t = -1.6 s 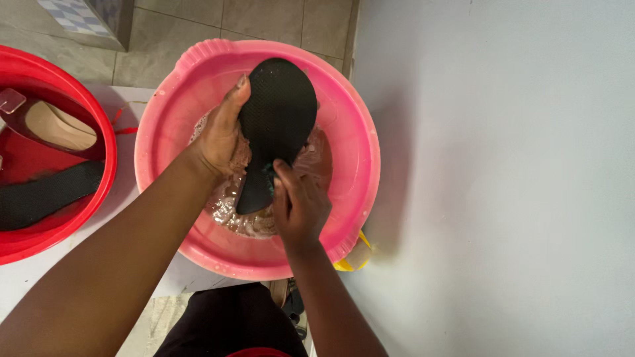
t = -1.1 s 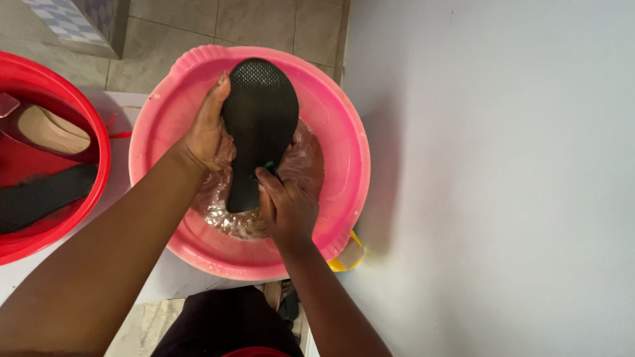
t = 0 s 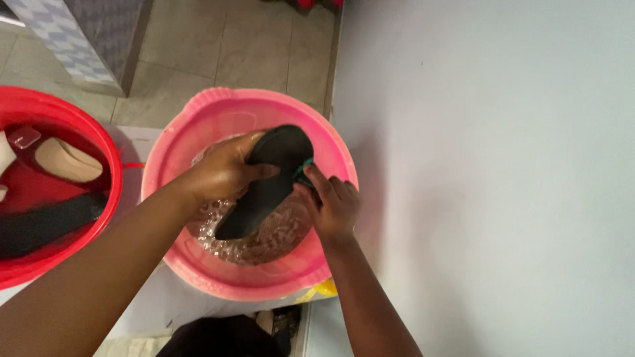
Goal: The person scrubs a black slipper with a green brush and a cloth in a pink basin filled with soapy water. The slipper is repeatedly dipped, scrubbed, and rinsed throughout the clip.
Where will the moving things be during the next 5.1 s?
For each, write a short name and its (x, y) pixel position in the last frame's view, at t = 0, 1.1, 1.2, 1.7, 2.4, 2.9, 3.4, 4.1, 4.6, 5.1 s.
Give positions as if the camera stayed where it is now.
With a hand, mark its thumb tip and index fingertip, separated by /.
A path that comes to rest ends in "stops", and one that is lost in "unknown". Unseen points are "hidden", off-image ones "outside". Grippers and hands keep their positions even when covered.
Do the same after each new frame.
black slipper with brown straps: (266, 183) (268, 210) (270, 206) (254, 206) (257, 200) (269, 173) (286, 180) (319, 142) (311, 129) (320, 124)
green-bristled scrub brush: (305, 173) (287, 163) (287, 156) hidden hidden hidden hidden (322, 167) (304, 179) (349, 148)
left hand: (276, 171)/(287, 138) (285, 191)/(289, 176) (279, 187)/(278, 182) (248, 175)/(251, 175) (255, 211)/(242, 212) (253, 216)/(256, 203) (271, 202)/(282, 191) (303, 156)/(314, 143) (295, 150)/(307, 137) (300, 135)/(311, 119)
right hand: (288, 177)/(304, 157) (278, 175)/(286, 161) (278, 167)/(285, 153) (262, 198)/(262, 197) (256, 198)/(260, 200) (278, 169)/(283, 157) (299, 190)/(306, 166) (311, 181)/(331, 176) (297, 191)/(314, 187) (338, 161)/(359, 161)

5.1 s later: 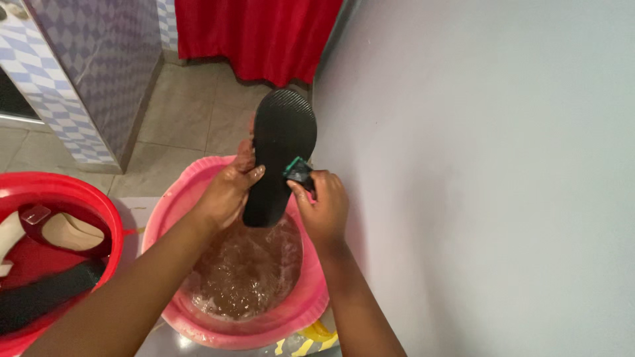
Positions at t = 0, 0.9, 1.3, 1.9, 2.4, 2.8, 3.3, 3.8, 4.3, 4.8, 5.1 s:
black slipper with brown straps: (277, 159) (269, 209) (263, 201) (258, 190) (259, 191) (264, 169) (261, 193) (260, 171) (270, 181) (269, 177) (272, 168)
green-bristled scrub brush: (300, 174) (292, 168) (280, 165) (281, 190) (267, 215) (264, 194) (291, 159) (291, 203) (303, 154) (300, 171) (272, 219)
left hand: (261, 169)/(269, 155) (267, 213)/(270, 203) (265, 206)/(268, 190) (244, 180)/(260, 178) (241, 175)/(253, 169) (240, 155)/(253, 146) (255, 161)/(269, 152) (230, 141)/(256, 139) (268, 173)/(274, 162) (265, 175)/(276, 170) (260, 160)/(269, 147)
right hand: (292, 185)/(309, 183) (282, 171)/(298, 178) (271, 171)/(288, 177) (267, 200)/(288, 197) (235, 227)/(258, 231) (233, 209)/(247, 212) (250, 171)/(270, 179) (271, 213)/(286, 223) (289, 161)/(306, 172) (268, 185)/(290, 198) (240, 229)/(260, 231)

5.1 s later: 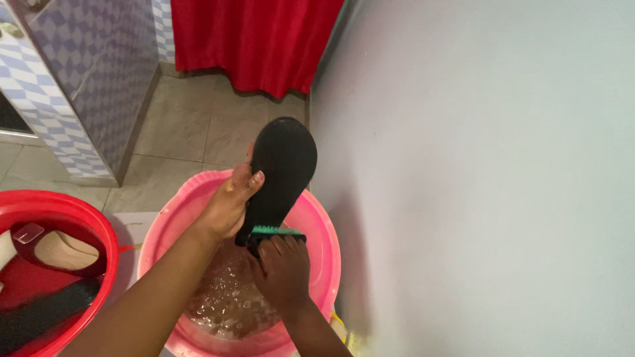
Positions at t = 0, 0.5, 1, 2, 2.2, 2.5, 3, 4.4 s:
black slipper with brown straps: (275, 183) (264, 186) (251, 233) (262, 231) (262, 215) (273, 223) (275, 232) (246, 199)
green-bristled scrub brush: (276, 236) (266, 247) (280, 201) (295, 204) (298, 223) (302, 211) (305, 193) (273, 236)
left hand: (263, 175)/(271, 161) (252, 176)/(261, 161) (254, 223)/(263, 219) (262, 230)/(263, 226) (268, 241)/(264, 233) (279, 267)/(281, 241) (269, 234)/(274, 244) (251, 184)/(281, 190)
right hand: (243, 248)/(263, 249) (236, 261)/(250, 261) (251, 221)/(270, 228) (284, 202)/(299, 212) (307, 201)/(300, 202) (299, 205)/(298, 200) (297, 200)/(297, 192) (276, 231)/(277, 213)

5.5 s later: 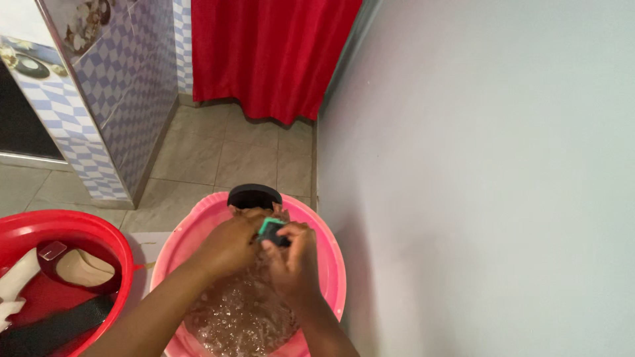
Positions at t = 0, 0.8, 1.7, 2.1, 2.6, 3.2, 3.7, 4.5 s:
black slipper with brown straps: (254, 210) (258, 219) (271, 240) (273, 232) (280, 225) (287, 213) (277, 215) (282, 207)
green-bristled scrub brush: (274, 232) (290, 241) (300, 278) (317, 230) (295, 208) (273, 225) (291, 206) (267, 231)
left hand: (266, 238)/(267, 225) (264, 246)/(270, 236) (262, 253)/(258, 219) (269, 245)/(266, 219) (283, 246)/(280, 214) (274, 234)/(282, 211) (262, 217)/(273, 196) (257, 213)/(274, 205)
right hand: (271, 241)/(286, 230) (279, 248)/(288, 231) (298, 247)/(293, 241) (327, 212)/(351, 201) (287, 207)/(309, 188) (266, 239)/(264, 225) (285, 200)/(290, 186) (261, 221)/(268, 210)

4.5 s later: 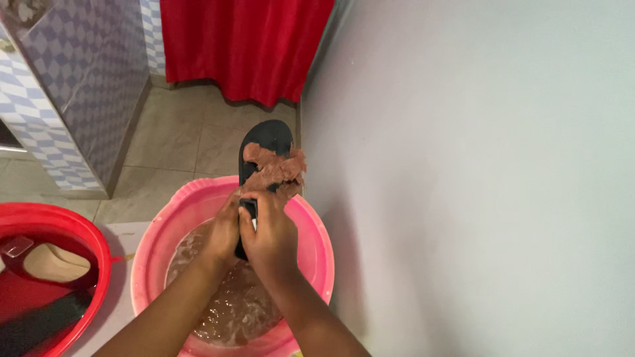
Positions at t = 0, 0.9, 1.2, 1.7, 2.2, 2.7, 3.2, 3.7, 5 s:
black slipper with brown straps: (264, 186) (260, 185) (261, 188) (253, 192) (250, 192) (260, 208) (257, 211) (248, 218) (257, 225)
green-bristled scrub brush: (249, 211) (286, 191) (258, 179) (243, 210) (253, 190) (287, 163) (263, 202) (254, 205) (272, 197)
left hand: (238, 194)/(255, 185) (236, 180)/(262, 180) (246, 190)/(262, 177) (234, 194)/(246, 179) (231, 203)/(246, 192) (248, 214)/(257, 200) (244, 214)/(257, 206) (240, 210)/(250, 204) (250, 205)/(261, 205)
right hand: (242, 201)/(249, 189) (278, 171)/(291, 156) (250, 176)/(258, 161) (235, 198)/(244, 180) (245, 186)/(257, 172) (284, 144)/(296, 135) (255, 197)/(267, 182) (249, 203)/(260, 189) (272, 180)/(285, 174)

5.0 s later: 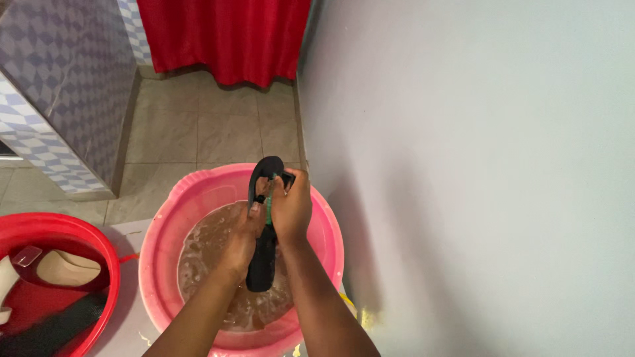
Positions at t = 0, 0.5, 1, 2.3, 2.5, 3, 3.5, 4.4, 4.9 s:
black slipper with brown straps: (264, 224) (262, 229) (262, 229) (241, 214) (249, 233) (245, 234) (226, 211) (257, 205) (255, 200)
green-bristled scrub brush: (277, 195) (278, 187) (274, 194) (287, 226) (275, 241) (258, 195) (292, 281) (271, 236) (283, 198)
left hand: (255, 204)/(266, 204) (257, 215)/(267, 209) (247, 216)/(263, 210) (238, 215)/(241, 193) (254, 233)/(258, 221) (248, 221)/(244, 201) (229, 214)/(226, 192) (247, 231)/(221, 190) (244, 204)/(255, 200)
right hand: (275, 178)/(288, 170) (278, 178)/(288, 170) (269, 189)/(279, 177) (282, 218)/(289, 203) (264, 232)/(271, 215) (254, 184)/(272, 169) (288, 281)/(302, 261) (273, 213)/(267, 213) (267, 218)/(268, 213)

